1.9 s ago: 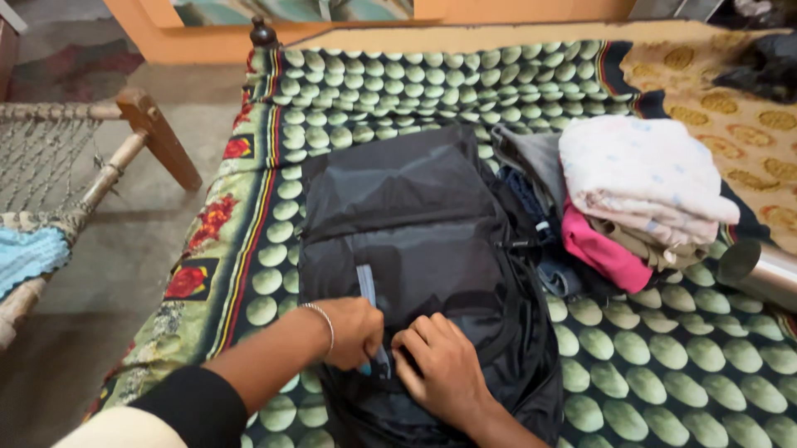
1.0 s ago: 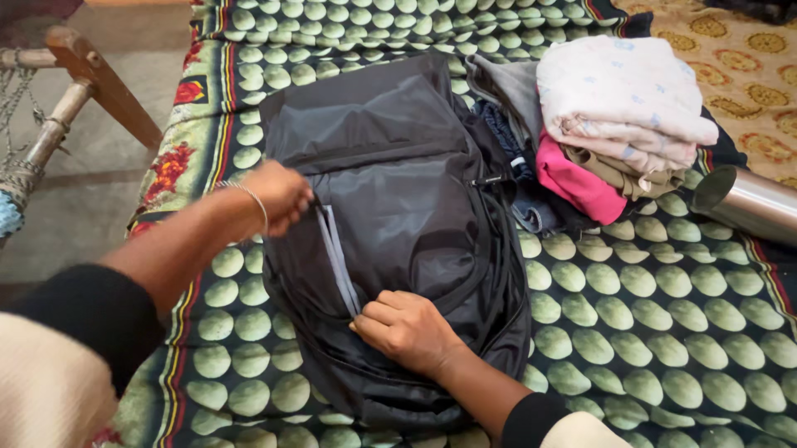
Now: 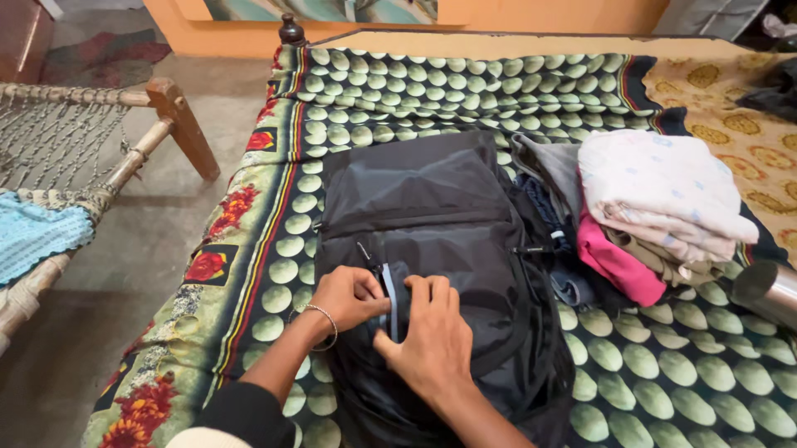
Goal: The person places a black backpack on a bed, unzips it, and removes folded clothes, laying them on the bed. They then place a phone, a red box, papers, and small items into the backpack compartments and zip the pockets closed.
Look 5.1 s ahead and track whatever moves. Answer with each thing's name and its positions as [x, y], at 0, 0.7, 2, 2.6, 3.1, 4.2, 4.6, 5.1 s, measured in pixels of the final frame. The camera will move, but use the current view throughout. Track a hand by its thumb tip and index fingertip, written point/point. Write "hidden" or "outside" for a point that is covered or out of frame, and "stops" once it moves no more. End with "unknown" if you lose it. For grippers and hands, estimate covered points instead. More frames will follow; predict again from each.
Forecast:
small pastel tie-dye cloth: hidden [408, 313] [425, 270] [653, 300] [671, 374] [628, 379] stops
left hand: [386, 307]/[374, 299] [423, 300]/[416, 298] [357, 220]/[355, 229] [512, 229]/[481, 239] [383, 276]/[365, 261] [399, 308]/[397, 310] [398, 297]/[402, 313] [276, 270]/[266, 268]
right hand: [381, 332]/[408, 277] [435, 299]/[447, 292] [436, 287]/[431, 295] [583, 263]/[566, 262] [615, 345]/[641, 352] [463, 332]/[477, 307] [460, 339]/[473, 314] [468, 332]/[478, 310]

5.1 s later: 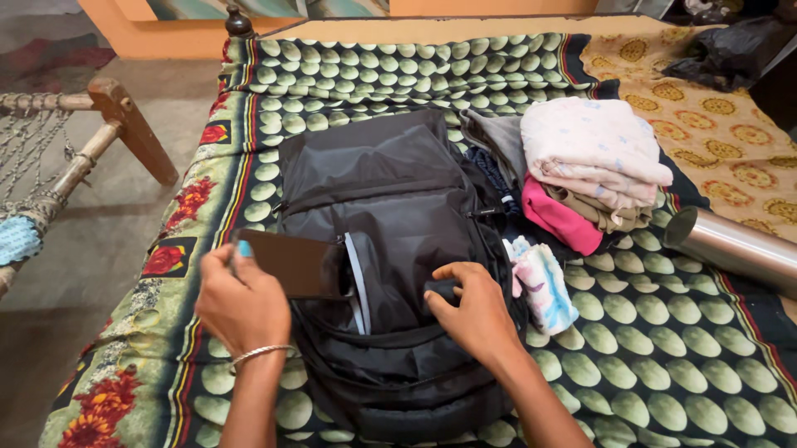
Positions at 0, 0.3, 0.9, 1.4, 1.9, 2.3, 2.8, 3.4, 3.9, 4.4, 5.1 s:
black smartphone: [289, 264] [266, 241] [516, 249] [570, 281] stops
red carton box: hidden hidden hidden hidden hidden hidden [352, 270] [335, 273] [351, 266] [353, 264] [316, 286]
left hand: [238, 250]/[229, 250] [191, 237]/[198, 248] [353, 262]/[343, 248] [364, 281]/[362, 261] [370, 283]/[375, 284] [353, 271]/[351, 278] [362, 287]/[349, 273] [342, 286]/[337, 264] [362, 277]/[351, 254] [373, 271]/[352, 254] [294, 294]/[283, 259]
right hand: [430, 294]/[439, 274] [424, 271]/[428, 264] [545, 272]/[539, 266] [568, 291]/[564, 292] [432, 291]/[427, 284] [443, 292]/[437, 284] [440, 295]/[433, 288] [429, 292]/[432, 282] [368, 296]/[382, 276] [377, 283]/[391, 280] [378, 280]/[398, 267]

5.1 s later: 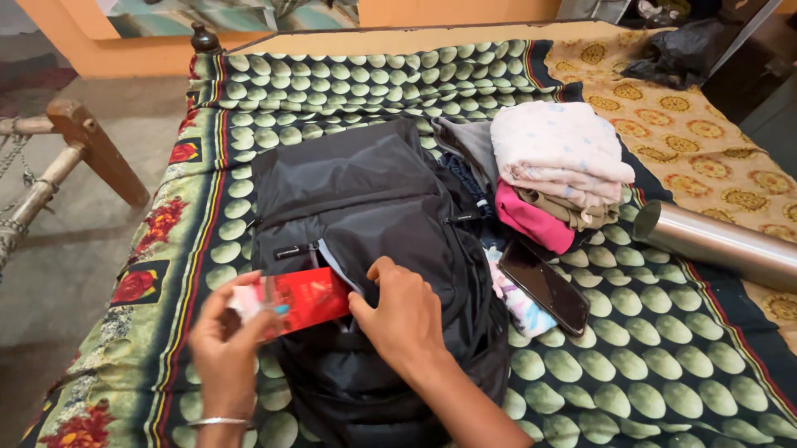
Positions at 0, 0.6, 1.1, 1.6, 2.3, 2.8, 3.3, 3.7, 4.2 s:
black backpack: [376, 274] [374, 258] stops
red carton box: [293, 302] [275, 235] [382, 262] [363, 256] [338, 259] [341, 259] [347, 253] [480, 239] [610, 286]
left hand: [270, 312]/[257, 278] [242, 234]/[186, 182] [328, 235]/[308, 205] [311, 239]/[292, 221] [319, 242]/[280, 220] [326, 246]/[285, 229] [357, 238]/[296, 225] [431, 257]/[366, 204] [317, 302]/[326, 284]
right hand: [355, 292]/[375, 278] [309, 293]/[329, 219] [424, 265]/[419, 271] [414, 269]/[411, 263] [383, 295]/[396, 258] [379, 295]/[404, 247] [364, 300]/[385, 254] [487, 279]/[499, 250] [614, 317]/[633, 296]

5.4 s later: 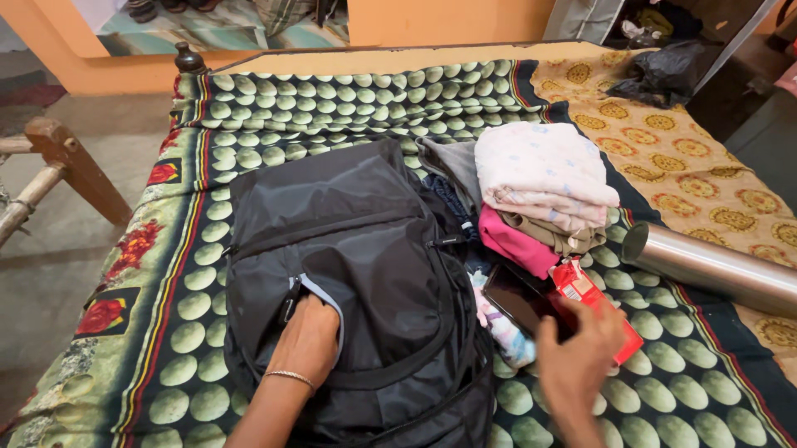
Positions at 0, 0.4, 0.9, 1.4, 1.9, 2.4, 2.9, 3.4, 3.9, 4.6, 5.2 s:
metal wristwatch: hidden [294, 329] [404, 315] [494, 305] [543, 320] [569, 344] [587, 361] stops
left hand: [324, 327]/[333, 314] [275, 323]/[274, 324] [392, 318]/[404, 314] [323, 307]/[308, 288] [302, 337]/[317, 316] [319, 319]/[325, 303] [377, 297]/[377, 276] [414, 318]/[414, 302] [318, 363]/[317, 348] [339, 326]/[331, 310] [401, 306]/[401, 296]
right hand: [547, 318]/[566, 299] [434, 323]/[436, 310] [418, 302]/[393, 311] [519, 296]/[499, 300] [568, 320]/[554, 319] [563, 345]/[574, 359] [434, 324]/[450, 297] [446, 334]/[446, 310] [438, 348]/[444, 319] stops

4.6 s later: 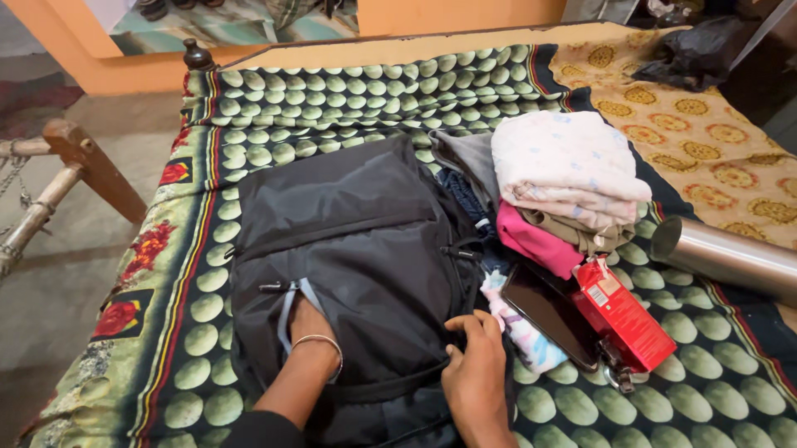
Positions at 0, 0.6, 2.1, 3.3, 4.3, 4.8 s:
black backpack: [361, 292] [360, 284] [365, 284] [365, 278] [374, 284] [371, 275]
left hand: [352, 326]/[344, 309] [415, 306]/[416, 294] [290, 336]/[285, 338] [251, 269]/[238, 265] [278, 259]/[262, 257] [344, 232]/[324, 214]
right hand: [453, 349]/[455, 325] [457, 346]/[456, 321] [476, 336]/[474, 310] [338, 227]/[335, 218] [321, 224]/[328, 235] [418, 193]/[428, 201]

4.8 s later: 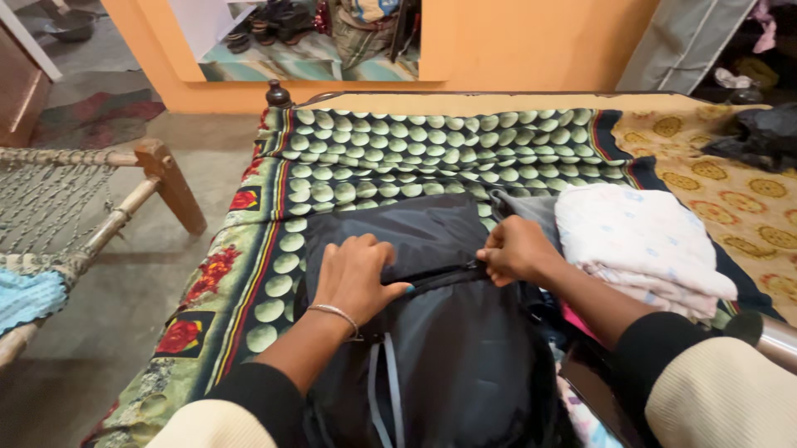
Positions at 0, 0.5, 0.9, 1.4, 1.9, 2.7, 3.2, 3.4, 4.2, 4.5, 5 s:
black backpack: [423, 333] [421, 331] [419, 325] [414, 318] [354, 317] [289, 355] [288, 355] [294, 358] [294, 357] [292, 357] [303, 372]
small green translucent container: hidden hidden hidden hidden hidden hidden hidden [237, 281] [462, 261] [471, 281] hidden
left hand: [403, 288]/[386, 267] [404, 275]/[407, 275] [390, 269]/[395, 266] [358, 260]/[384, 246] [264, 254]/[318, 206] [224, 276]/[241, 263] [214, 283]/[236, 255] [218, 282]/[240, 254] [219, 272]/[236, 260] [232, 282]/[261, 253] [244, 269]/[278, 233]
right hand: [477, 253]/[487, 262] [483, 257]/[490, 270] [488, 249]/[491, 265] [494, 249]/[508, 256] [415, 271]/[437, 266] [286, 305]/[270, 293] [274, 301]/[263, 284] [261, 311]/[252, 288] [467, 243]/[468, 258] [463, 259]/[480, 257] [389, 284]/[417, 260]

